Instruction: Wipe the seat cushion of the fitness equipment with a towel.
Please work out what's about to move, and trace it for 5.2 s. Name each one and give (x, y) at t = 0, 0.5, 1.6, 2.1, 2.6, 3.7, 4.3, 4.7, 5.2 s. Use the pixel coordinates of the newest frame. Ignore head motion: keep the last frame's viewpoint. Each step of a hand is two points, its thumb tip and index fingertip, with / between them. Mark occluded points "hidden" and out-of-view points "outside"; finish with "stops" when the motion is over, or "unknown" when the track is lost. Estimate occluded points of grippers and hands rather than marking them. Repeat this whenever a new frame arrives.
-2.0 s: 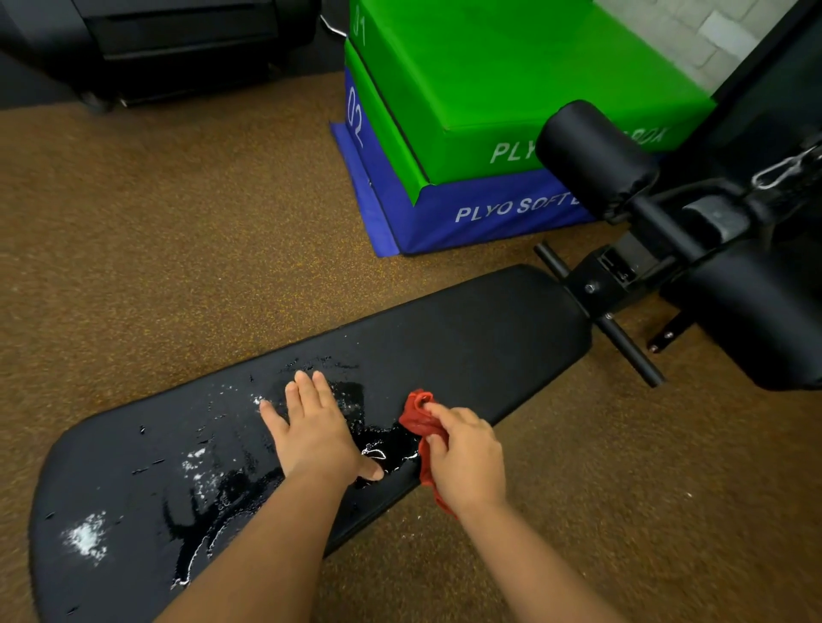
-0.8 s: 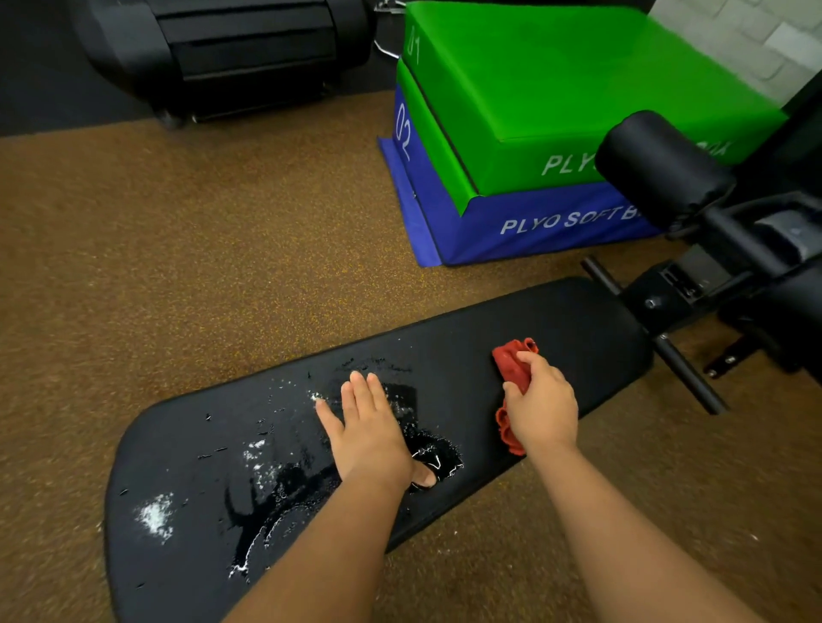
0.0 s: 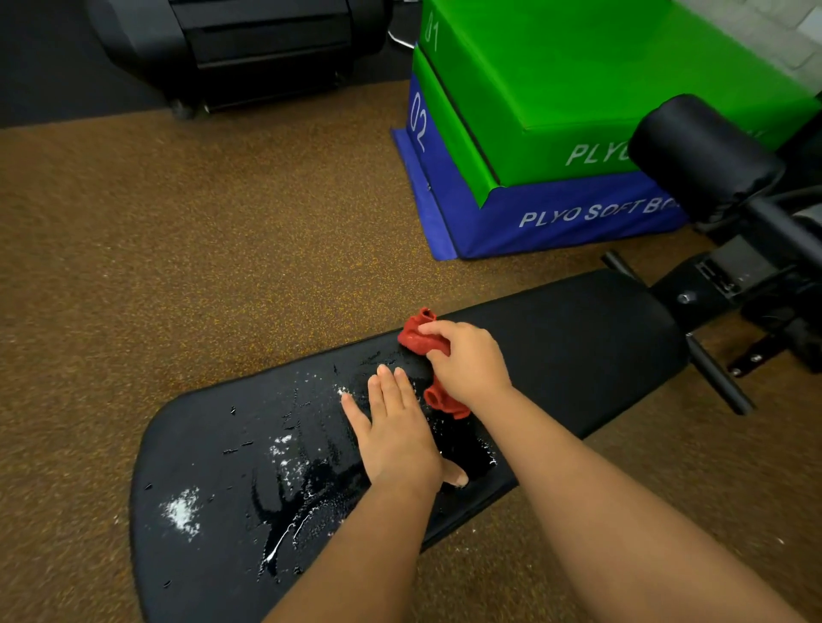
red towel: (432, 357) (456, 343) (415, 390) (428, 431) (479, 391) (477, 469) (467, 445) (456, 454) (438, 451)
left hand: (461, 472)/(389, 364) (461, 473)/(389, 364) (466, 470)/(365, 370) (459, 479)/(378, 371) (452, 505)/(384, 380) (485, 504)/(467, 400) (489, 480)/(492, 434) (459, 480)/(481, 443) (432, 474)/(463, 441)
right hand: (433, 350)/(419, 326) (460, 336)/(447, 312) (416, 394)/(396, 380) (421, 427)/(399, 411) (481, 404)/(478, 368) (527, 442)/(515, 403) (530, 477)/(515, 419) (522, 480)/(514, 417) (522, 482)/(513, 418)

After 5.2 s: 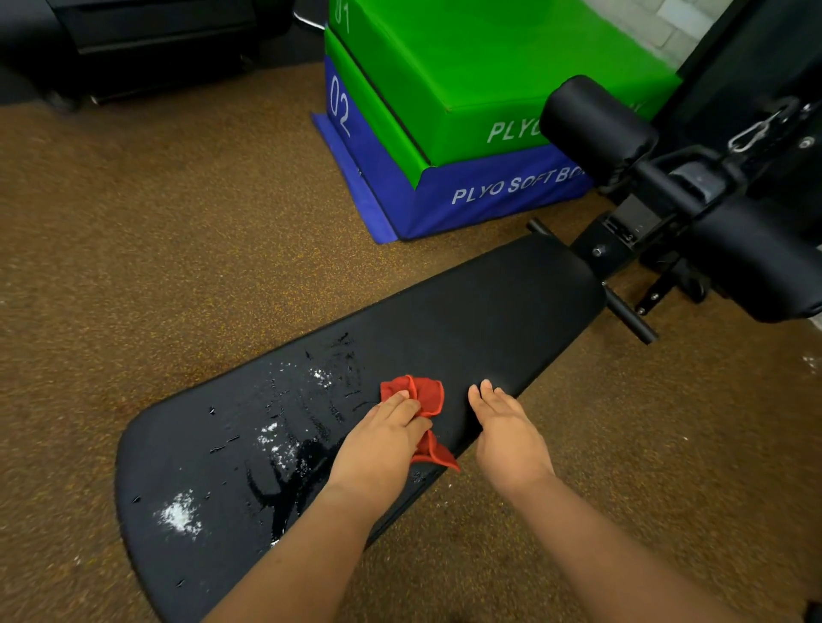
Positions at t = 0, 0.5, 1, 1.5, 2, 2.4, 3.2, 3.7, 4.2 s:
red towel: (417, 411) (396, 401) (379, 379) (360, 346) (325, 348) (317, 362) (296, 380) (289, 389) (270, 407)
left hand: (415, 431)/(437, 399) (378, 470)/(402, 425) (368, 408)/(392, 377) (351, 361)/(370, 331) (320, 366)/(330, 335) (309, 382)/(322, 349) (269, 435)/(229, 365) (217, 436)/(225, 360) (199, 442)/(211, 362)
right hand: (491, 423)/(476, 371) (488, 423)/(477, 371) (485, 423)/(477, 372) (482, 423)/(475, 374) (479, 423)/(475, 376) (477, 414)/(476, 375) (283, 386)/(298, 333) (283, 383)/(272, 349) (261, 398)/(243, 373)

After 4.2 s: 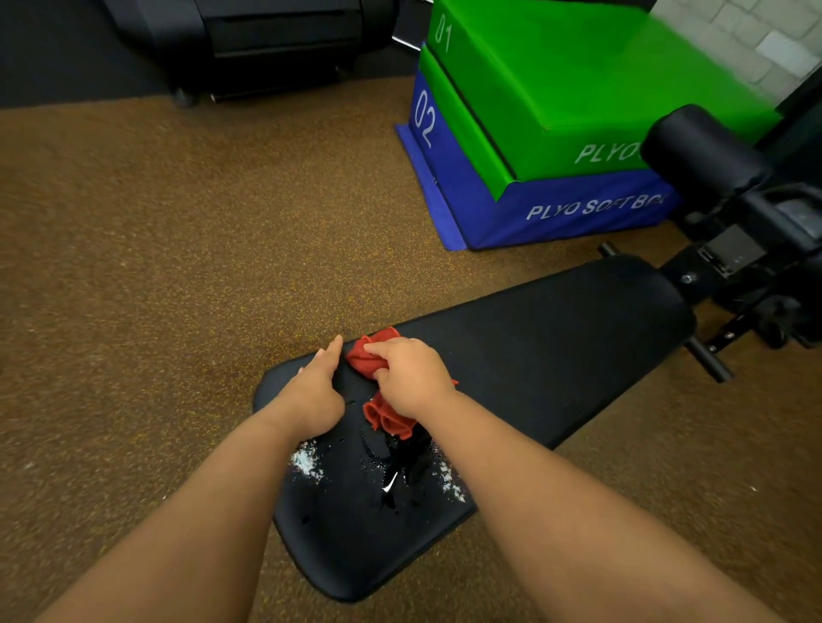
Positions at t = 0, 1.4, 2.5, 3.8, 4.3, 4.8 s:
red towel: (384, 379) (447, 349) (382, 377) (377, 382) (364, 408) (371, 356)
left hand: (326, 399)/(338, 331) (310, 399)/(304, 340) (314, 398)/(302, 340) (303, 396)/(304, 341) (299, 398)/(301, 341) (291, 399)/(302, 341)
right hand: (379, 369)/(362, 346) (452, 328)/(438, 314) (378, 380)/(360, 369) (384, 384)/(374, 360) (365, 399)/(354, 376) (373, 350)/(365, 328)

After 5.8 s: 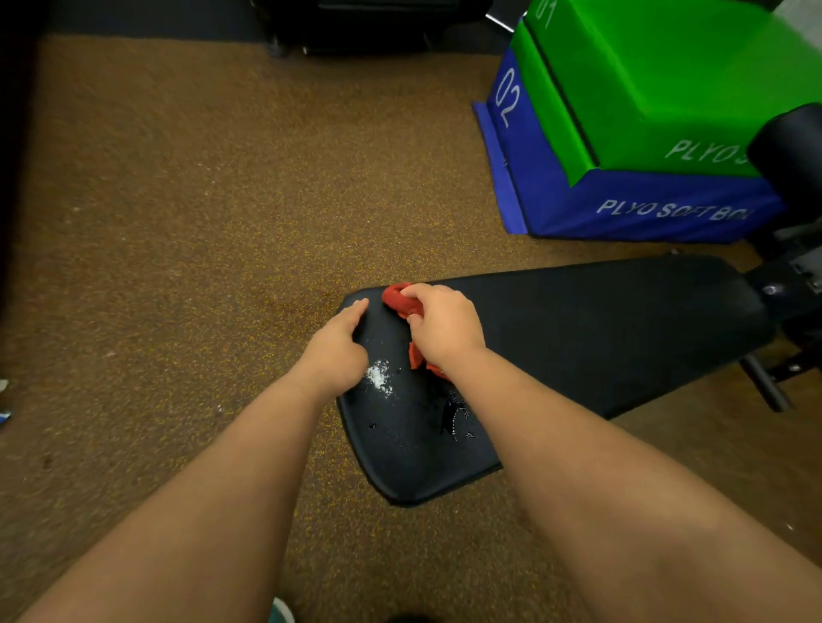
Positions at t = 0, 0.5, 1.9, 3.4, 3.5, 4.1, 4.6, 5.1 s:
red towel: (412, 322) (395, 355) (390, 371) (450, 403) (459, 385) (443, 436) (563, 391) (526, 405)
left hand: (348, 351)/(361, 300) (339, 355)/(359, 305) (339, 360)/(338, 306) (360, 375)/(378, 326) (360, 382)/(382, 330) (391, 397)/(403, 344) stops
right hand: (415, 312)/(403, 287) (395, 347)/(372, 328) (381, 361)/(353, 348) (440, 387)/(411, 368) (455, 367)/(429, 346) (443, 422)/(412, 411) (569, 376)/(551, 350) (533, 413)/(532, 384)

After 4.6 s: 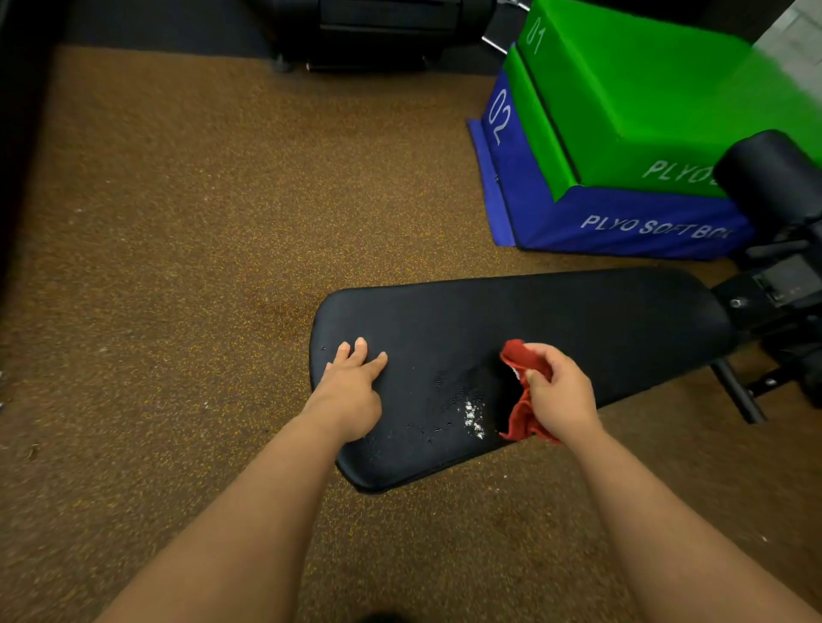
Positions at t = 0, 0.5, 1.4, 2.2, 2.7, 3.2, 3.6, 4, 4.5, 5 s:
red towel: (525, 389) (491, 401) (480, 422) (483, 393) (537, 351) (456, 396) (394, 429) (368, 442) (370, 426) (444, 373)
left hand: (363, 387)/(381, 342) (360, 388)/(379, 341) (361, 388)/(381, 343) (358, 388)/(381, 340) (356, 388)/(379, 342) (353, 389)/(380, 340) (330, 383)/(372, 336) (332, 385)/(373, 335) (322, 386)/(339, 328) (321, 385)/(315, 330)
right hand: (531, 374)/(516, 350) (496, 408)/(498, 382) (480, 409)/(483, 379) (492, 397)/(480, 371) (549, 350)/(535, 328) (466, 403)/(451, 374) (399, 433)/(396, 399) (372, 431)/(365, 402) (378, 429)/(370, 396) (452, 350)/(456, 329)

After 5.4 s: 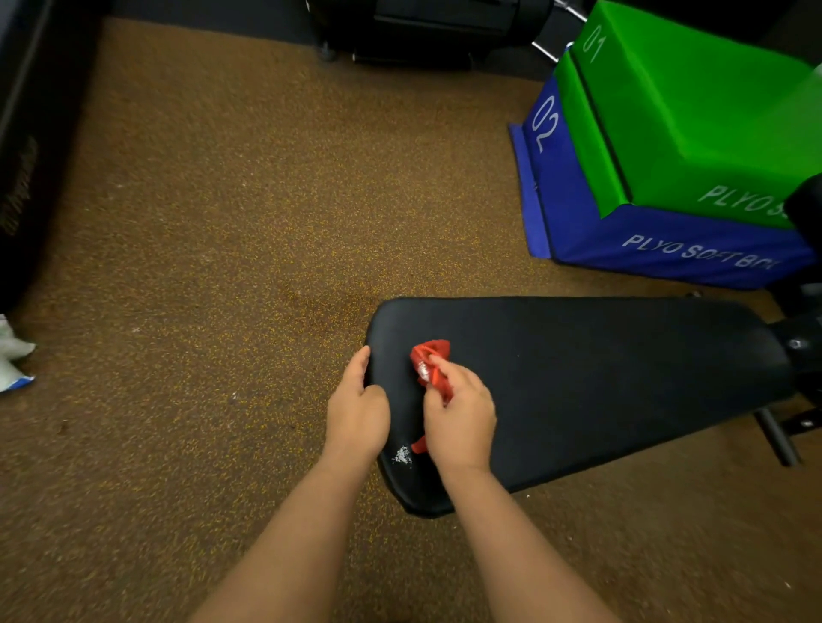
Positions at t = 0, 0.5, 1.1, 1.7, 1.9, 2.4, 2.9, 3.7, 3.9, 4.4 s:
red towel: (432, 379) (467, 320) (394, 330) (406, 395) (409, 419) (414, 462) (423, 498) (462, 528) (529, 539) (633, 459)
left hand: (375, 396)/(374, 349) (366, 378)/(370, 347) (365, 370)/(361, 345) (368, 390)/(363, 356) (366, 390)/(362, 354) (366, 387)/(362, 353) (365, 385)/(360, 358) (383, 407)/(359, 363) (397, 418)/(376, 367) (527, 466)/(495, 389)
right hand: (436, 387)/(431, 354) (478, 319)/(476, 279) (413, 335)/(382, 303) (431, 390)/(385, 372) (436, 415)/(385, 397) (440, 449)/(383, 442) (434, 493)/(389, 486) (466, 535)/(422, 526) (527, 545)/(485, 535) (636, 437)/(626, 406)

